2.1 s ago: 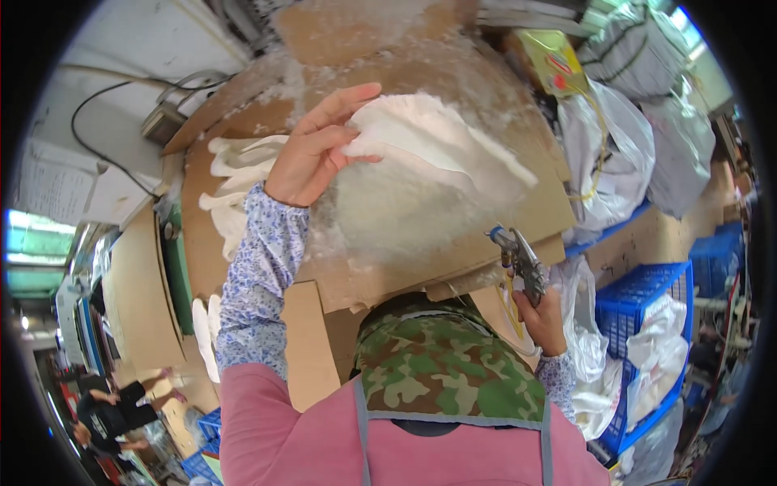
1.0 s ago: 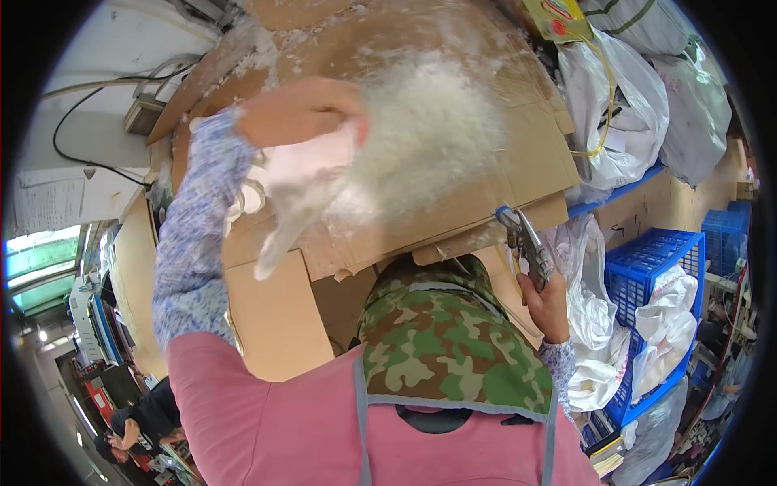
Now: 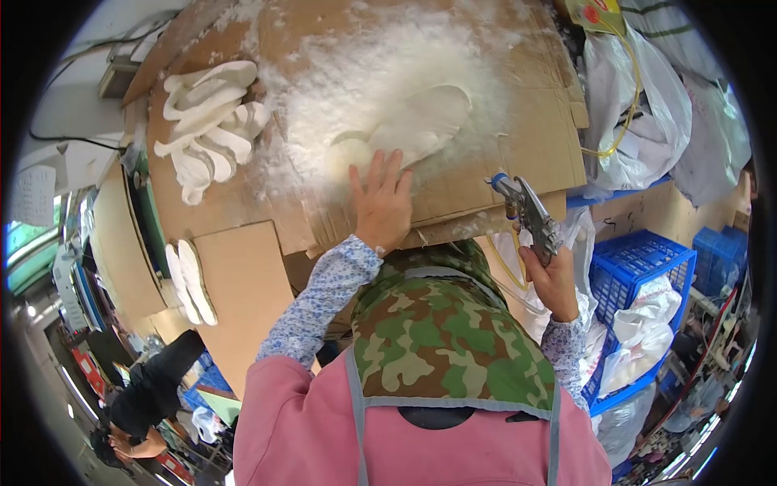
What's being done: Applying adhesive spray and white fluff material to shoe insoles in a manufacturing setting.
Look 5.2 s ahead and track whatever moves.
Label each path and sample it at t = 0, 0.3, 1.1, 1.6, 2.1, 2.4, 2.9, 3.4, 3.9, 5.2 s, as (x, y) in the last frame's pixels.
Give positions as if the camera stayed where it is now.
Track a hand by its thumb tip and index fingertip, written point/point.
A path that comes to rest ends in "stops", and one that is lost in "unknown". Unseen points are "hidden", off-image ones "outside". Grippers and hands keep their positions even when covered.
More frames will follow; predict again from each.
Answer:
metal spray gun with blue nozzle: (529, 211) (530, 183) (553, 90) (552, 99) stops
white fleece-lined insole: (407, 131) (403, 133) (403, 133) (399, 138) (396, 123) (352, 87) (298, 114) (280, 154) (233, 186) (289, 160)
left hand: (402, 198)/(411, 165) (435, 173)/(439, 142) (418, 190)/(426, 155) (365, 216)/(363, 182) (362, 139)/(344, 96) (337, 77)/(337, 62) (261, 83)/(275, 64) (244, 102)/(256, 87) (211, 124)/(221, 103) (255, 118)/(279, 94)
right hand: (522, 251)/(524, 231) (521, 226)/(518, 206) (546, 111)/(553, 113) (452, 123)/(477, 99) (427, 93)/(419, 88) (381, 93)/(389, 71) (367, 74)/(372, 50) (354, 87)/(337, 61) (342, 101)/(325, 55) (336, 97)/(335, 102)

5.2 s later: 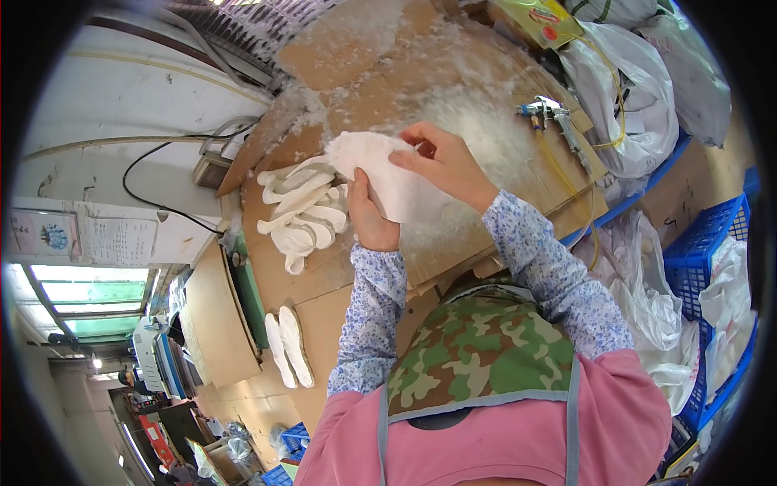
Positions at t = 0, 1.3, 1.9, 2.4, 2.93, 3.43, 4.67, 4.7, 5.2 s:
white fleece-lined insole: (386, 175) (366, 169) (343, 344) outside outside outside hidden hidden hidden
white fleece-lined insole: hidden hidden hidden hidden hidden hidden (412, 168) (413, 167) (455, 178)
left hand: (356, 171)/(368, 156) (366, 185)/(352, 164) (367, 342)/(334, 338) outside (355, 451)/(356, 452) (342, 267)/(337, 254) (384, 208)/(380, 187) (387, 213)/(384, 193) (408, 221)/(402, 204)
right hand: (404, 140)/(405, 148) (412, 148)/(402, 141) (348, 301)/(338, 295) (395, 375)/(385, 376) (446, 310)/(442, 308) (486, 228)/(491, 230) (426, 153)/(422, 146) (430, 147)/(427, 140) (499, 144)/(503, 137)

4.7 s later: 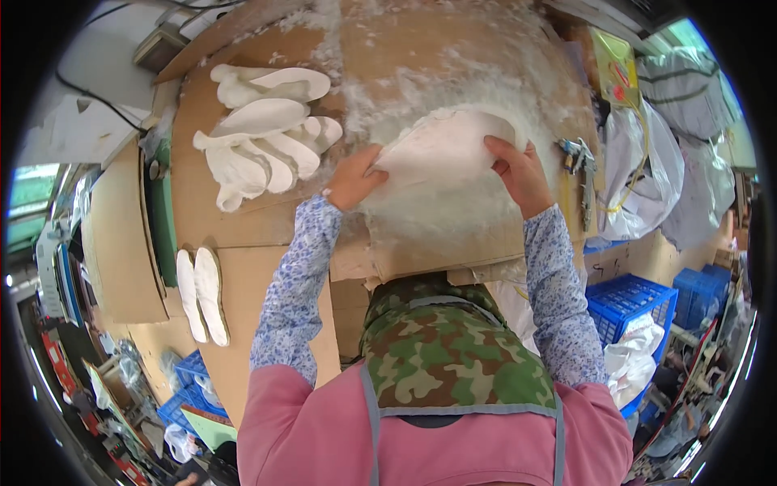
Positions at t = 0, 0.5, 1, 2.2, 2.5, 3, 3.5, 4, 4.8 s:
metal spray gun with blue nozzle: (582, 163) (582, 163) (582, 163) (564, 204) (565, 211) (557, 224) (543, 225) (571, 218) (577, 204)
white fleece-lined insole: (444, 145) (467, 169) (481, 168) stops
left hand: (380, 178)/(384, 152) (396, 193)/(396, 170) (408, 188)/(417, 167) unknown
right hand: (487, 142)/(481, 129) (526, 161)/(529, 153) (536, 172)/(539, 159) (557, 239)/(556, 243) (553, 246)/(556, 230) (545, 260)/(543, 243) (530, 264)/(532, 248) (556, 258)/(556, 239) (559, 247)/(557, 234)

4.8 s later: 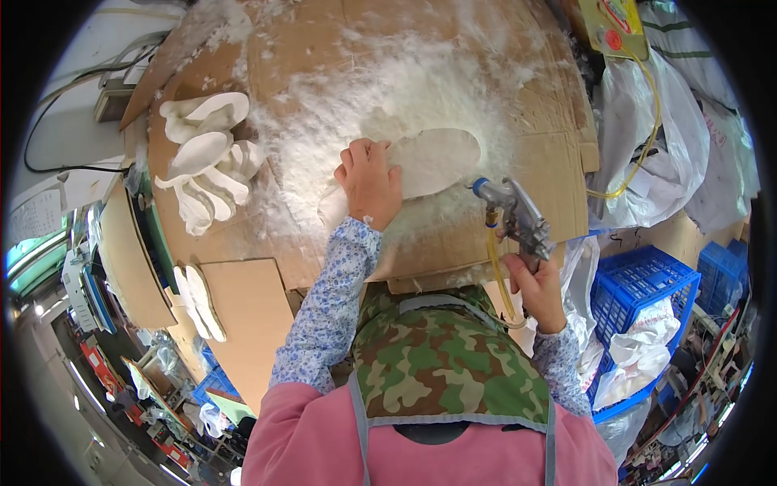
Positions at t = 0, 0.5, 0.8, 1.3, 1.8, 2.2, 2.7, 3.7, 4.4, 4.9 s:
metal spray gun with blue nozzle: (518, 214) (571, 124) (559, 115) hidden hidden hidden (562, 128) stops
white fleece-lined insole: (407, 168) (354, 195) (269, 260) (285, 406) (312, 478) (301, 462) (301, 462) hidden hidden hidden
white fleece-lined insole: (197, 157) (197, 157) (197, 157) (197, 157) (197, 157) (197, 157) (197, 157) (289, 176) (389, 185) (386, 167)
left hand: (394, 169)/(385, 146) (337, 220)/(321, 182) (278, 291)/(259, 262) (283, 409)/(277, 395) (312, 472)/(313, 471) (279, 414)/(279, 411) (239, 318)/(227, 309) (287, 238)/(284, 214) (347, 257)/(360, 222) (319, 216)/(307, 192)
right hand: (505, 261)/(507, 242) (567, 138)/(566, 135) (563, 142)/(570, 136) (395, 83)/(403, 58) (170, 275)/(156, 273) (280, 205)/(263, 199) (404, 204)/(401, 203) (272, 191)/(273, 178) (403, 155)/(397, 140) (451, 155)/(470, 129)

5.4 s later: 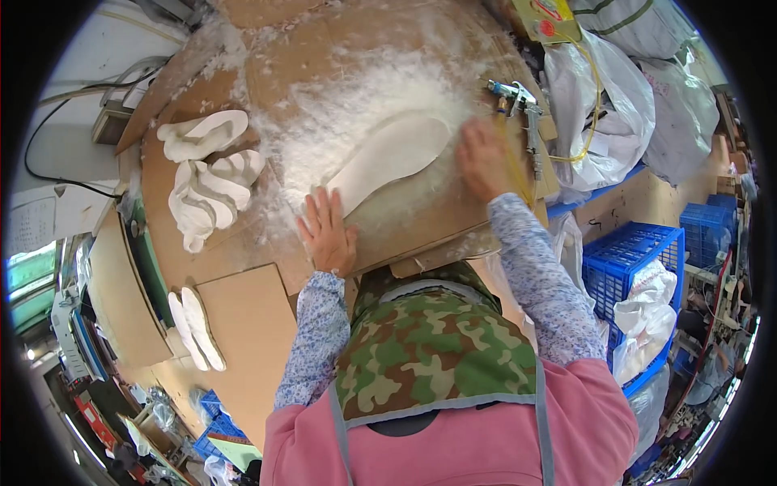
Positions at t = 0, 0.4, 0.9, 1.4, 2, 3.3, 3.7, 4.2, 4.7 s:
metal spray gun with blue nozzle: (523, 106) (526, 102) (514, 143) (426, 187) (446, 183) (429, 204) (380, 231) (431, 197) (457, 187)
left hand: (349, 226)/(334, 194) (370, 185)/(376, 159) (422, 156)/(431, 130) (379, 210)/(387, 181) (375, 212)/(390, 180) (348, 247)/(346, 212) (345, 247)/(346, 212) (344, 245)/(347, 216) (335, 226)/(324, 205)
right hand: (462, 149)/(466, 125) (535, 137)/(545, 131) (509, 185)/(500, 172) (431, 221)/(428, 206) (445, 217)/(447, 206) (428, 239)/(432, 225) (390, 259)/(389, 240) (430, 234)/(433, 217) (452, 220)/(454, 206)

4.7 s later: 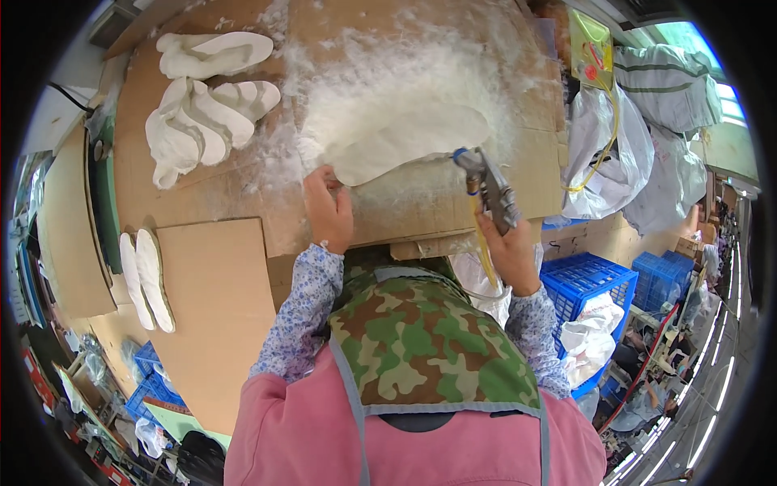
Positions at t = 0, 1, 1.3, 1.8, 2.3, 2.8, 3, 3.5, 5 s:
metal spray gun with blue nozzle: (490, 186) (534, 184) (496, 190) (465, 201) (522, 233) (543, 231) (546, 238) (486, 206) (530, 203)
white fleece-lined insole: (409, 141) (212, 266) (183, 282) (182, 284) (175, 277) stops
white fleece-lined insole: (171, 142) (171, 142) (171, 142) (171, 142) (190, 147) (472, 54) (468, 132) (445, 148) (445, 148)
left hand: (342, 191)/(336, 165) (178, 319)/(166, 277) (186, 337)/(172, 327) (177, 329)/(166, 325) (187, 151)/(181, 154) (349, 57)/(355, 28) (376, 128)/(379, 110) (389, 175)/(406, 153) (447, 177)/(475, 156)
right hand: (481, 216)/(484, 203) (525, 220)/(518, 193) (491, 227)/(484, 200) (464, 240)/(459, 215) (506, 262)/(506, 238) (522, 252)/(521, 238) (526, 256)/(526, 241) (476, 243)/(474, 224) (515, 230)/(521, 216)

